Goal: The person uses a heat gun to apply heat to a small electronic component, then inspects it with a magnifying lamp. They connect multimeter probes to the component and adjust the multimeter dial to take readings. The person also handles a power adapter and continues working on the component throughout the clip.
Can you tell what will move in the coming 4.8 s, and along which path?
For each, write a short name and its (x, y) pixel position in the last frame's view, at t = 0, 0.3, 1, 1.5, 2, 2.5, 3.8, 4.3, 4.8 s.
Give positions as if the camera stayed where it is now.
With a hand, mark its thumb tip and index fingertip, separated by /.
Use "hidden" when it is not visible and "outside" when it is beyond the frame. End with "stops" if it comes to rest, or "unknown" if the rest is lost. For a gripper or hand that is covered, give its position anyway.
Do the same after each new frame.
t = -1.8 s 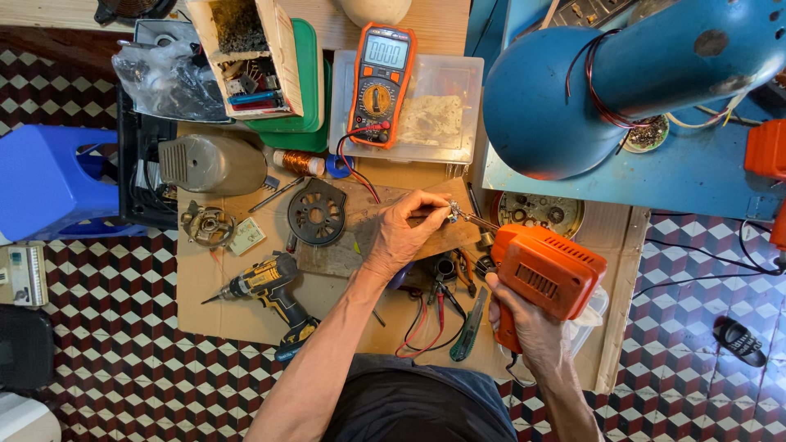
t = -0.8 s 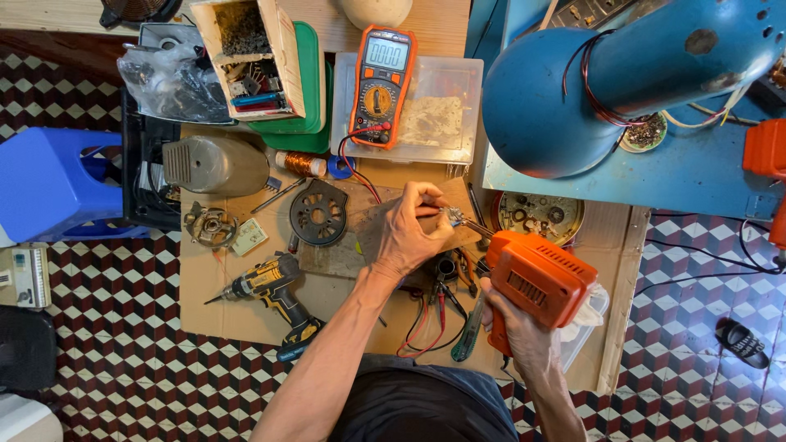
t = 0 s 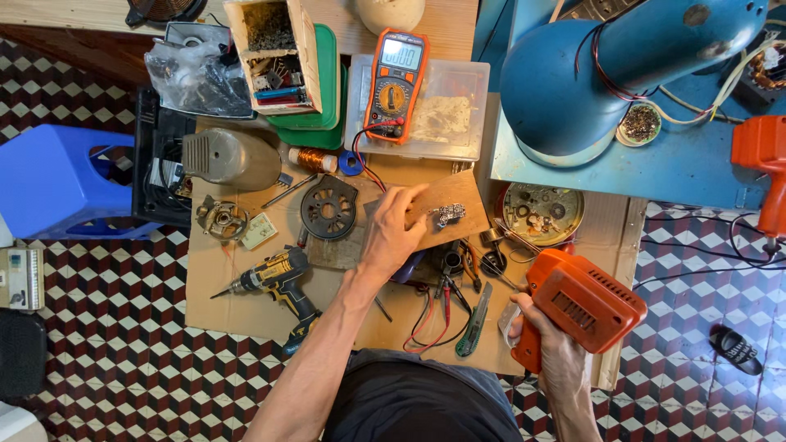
orange soldering gun: (577, 307) (573, 306) (571, 301) (588, 298) (608, 316) (569, 313) (601, 290) stops
small circuit board: (447, 216) (450, 214) (458, 201) (483, 171) (482, 167) (478, 206) (509, 173) (507, 172) (511, 179)
left hand: (424, 218)/(423, 188) (437, 214)/(434, 199) (452, 207)/(448, 200) (470, 180)/(470, 172) (467, 163)/(469, 155) (460, 194)/(473, 191) (498, 164)/(500, 162) (493, 171)/(499, 170) (495, 176)/(498, 169)
right hand: (523, 302)/(520, 297) (519, 302)/(517, 293) (518, 300)/(516, 293) (530, 294)/(527, 283) (555, 304)/(557, 305) (569, 336)/(604, 316) (520, 174)/(509, 162) (512, 183)/(511, 164) (519, 184)/(506, 175)

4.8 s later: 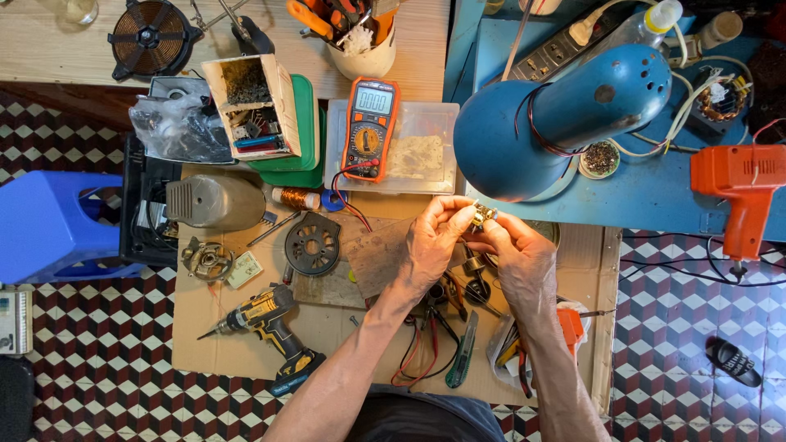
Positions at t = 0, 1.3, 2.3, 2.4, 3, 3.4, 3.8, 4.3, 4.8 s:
left hand: (468, 213)/(472, 206) (462, 225)/(476, 211) (455, 226)/(475, 214) (456, 226)/(476, 214) (465, 225)/(477, 207) (474, 229)/(475, 202) stops
right hand: (489, 221)/(478, 212) (499, 225)/(481, 218) (485, 236)/(476, 220) (485, 237)/(477, 219) (487, 233)/(479, 210) (485, 229)/(476, 202) (483, 229)/(474, 202) stops

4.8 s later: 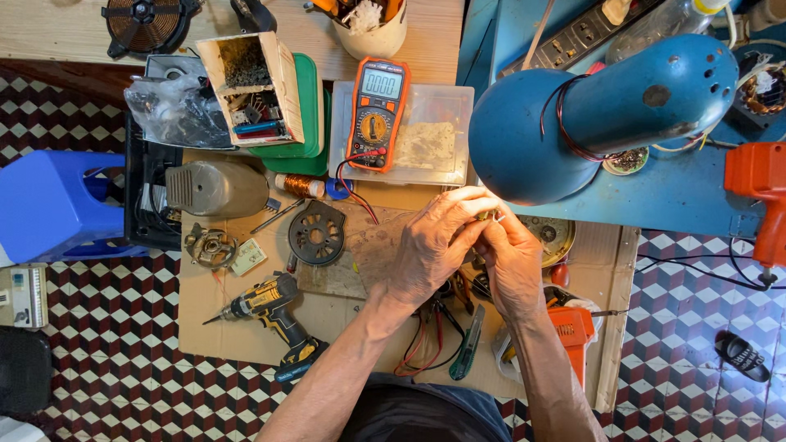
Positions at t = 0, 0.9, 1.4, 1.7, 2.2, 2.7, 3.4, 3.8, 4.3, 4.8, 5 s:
small circuit board: (488, 215) (487, 220) (471, 214) (462, 211) (463, 224) (470, 252) (473, 258) (475, 267) (482, 292) (483, 305) (493, 301)
left hand: (483, 225)/(489, 202) (485, 228)/(487, 207) (483, 233)/(489, 210) (461, 226)/(462, 203) (452, 240)/(455, 222) (463, 271)/(468, 244) (463, 279)/(463, 251) (459, 292)/(461, 260) (458, 304)/(466, 283) (477, 325)/(470, 295) (494, 325)/(478, 291)
right hand: (489, 218)/(478, 194) (489, 219)/(480, 193) (484, 216)/(476, 192) (475, 225)/(474, 200) (477, 238)/(476, 221) (489, 246)/(481, 238) (499, 261)/(489, 252) (500, 276)/(489, 270) (516, 308)/(514, 292) (504, 319)/(502, 295) (517, 315)/(512, 294)

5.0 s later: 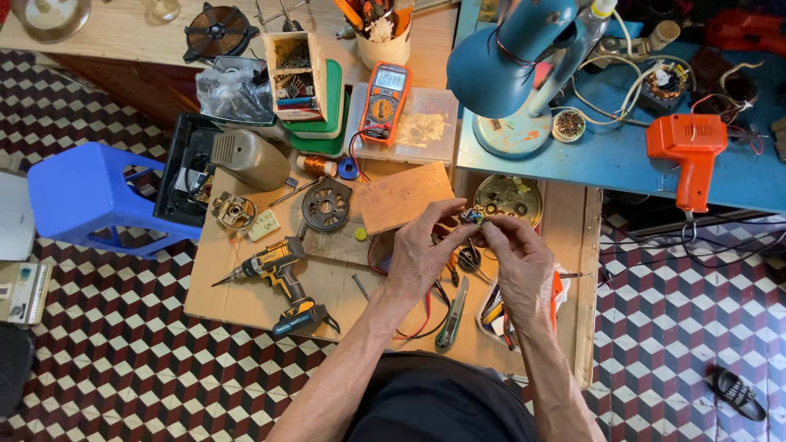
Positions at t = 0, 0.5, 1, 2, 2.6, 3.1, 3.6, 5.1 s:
small circuit board: (472, 216) (488, 210) (477, 170) (478, 167) (481, 171) (481, 174) (479, 177) (475, 179)
left hand: (471, 229)/(460, 202) (486, 222)/(478, 204) (473, 178)/(466, 174) (472, 170)/(469, 159) (472, 174)/(471, 162) (472, 177)/(471, 167) (469, 183)/(466, 173) (471, 184)/(467, 174)
right hand: (490, 229)/(487, 219) (500, 223)/(502, 213) (483, 186)/(488, 175) (484, 180)/(490, 169) (487, 182)/(490, 174) (487, 189)/(491, 180) (484, 187)/(490, 179) (488, 191)/(489, 183)

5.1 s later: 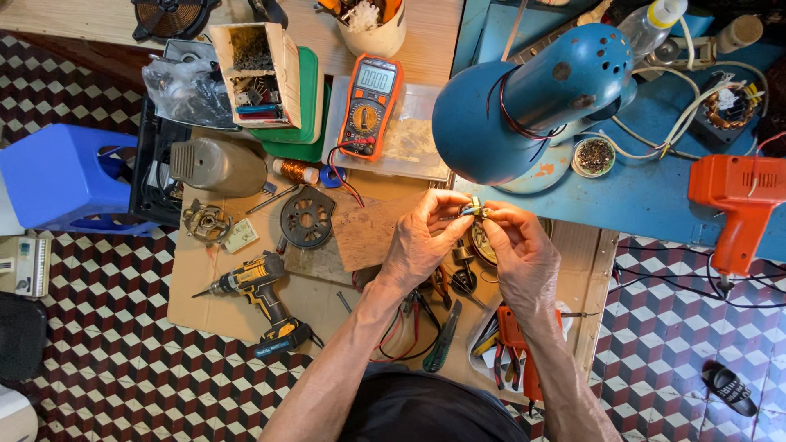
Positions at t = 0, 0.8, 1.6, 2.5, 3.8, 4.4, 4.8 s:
left hand: (468, 219)/(464, 203) (470, 222)/(469, 206) (464, 227)/(466, 204) (470, 226)/(475, 207) (463, 207)/(467, 200) (456, 207)/(468, 203) (452, 211)/(465, 208)
right hand: (490, 226)/(492, 213) (495, 221)/(495, 214) (494, 221)/(494, 214) (490, 223)/(493, 214) (480, 223)/(484, 190) (493, 218)/(477, 199) (489, 223)/(476, 204)

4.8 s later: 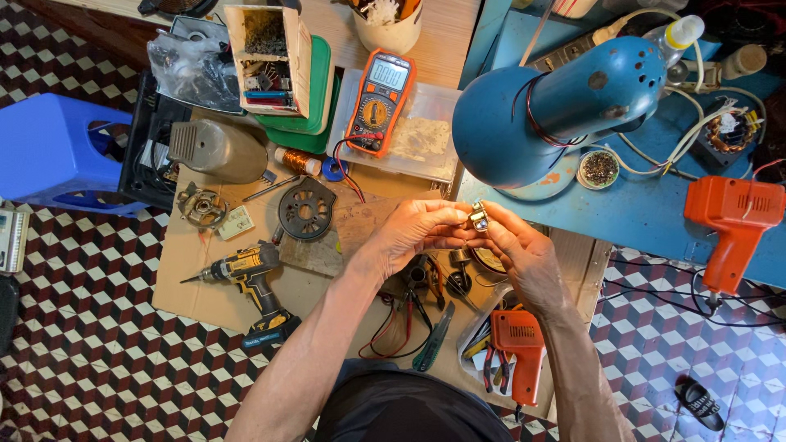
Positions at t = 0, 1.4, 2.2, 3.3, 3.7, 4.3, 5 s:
orange soldering gun: (519, 335) (519, 335) (519, 335) (703, 302) (699, 245) (677, 239) (654, 239)
small circuit board: (479, 217) (456, 211) (439, 214) (433, 209) stops
left hand: (459, 214)/(469, 211) (441, 216)/(451, 212) (432, 214)/(435, 209) (425, 207)/(431, 202) stops
right hand: (495, 227)/(481, 207) (459, 229)/(463, 204) (600, 357)/(607, 350) (623, 274)/(630, 273) (627, 229)/(631, 234) (613, 232)/(633, 226) (600, 239)/(612, 237)

